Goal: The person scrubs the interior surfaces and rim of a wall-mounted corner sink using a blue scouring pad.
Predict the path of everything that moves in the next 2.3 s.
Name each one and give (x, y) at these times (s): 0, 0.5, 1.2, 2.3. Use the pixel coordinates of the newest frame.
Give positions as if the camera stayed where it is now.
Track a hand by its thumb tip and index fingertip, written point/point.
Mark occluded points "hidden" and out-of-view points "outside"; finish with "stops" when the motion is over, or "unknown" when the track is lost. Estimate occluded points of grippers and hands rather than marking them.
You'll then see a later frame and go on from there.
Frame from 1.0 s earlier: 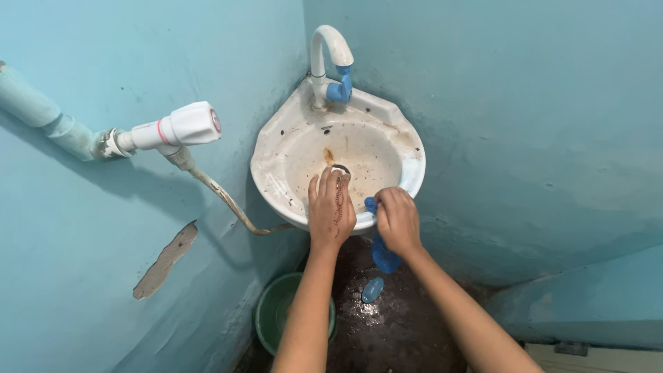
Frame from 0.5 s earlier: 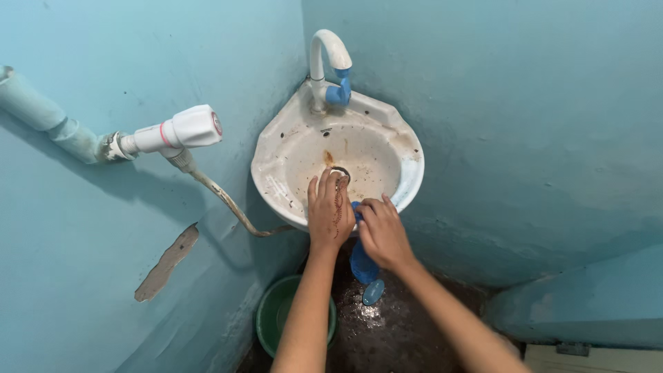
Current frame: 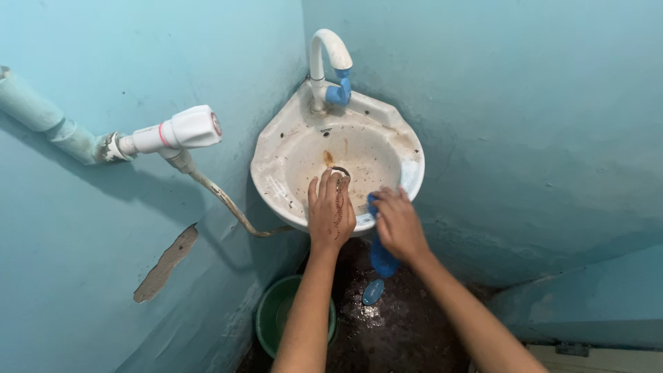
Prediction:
blue scouring pad: (380, 247) (348, 256) (364, 251) (340, 253)
right hand: (381, 211)/(372, 204) (352, 229)/(350, 211) (369, 218)/(364, 206) (345, 237)/(348, 214)

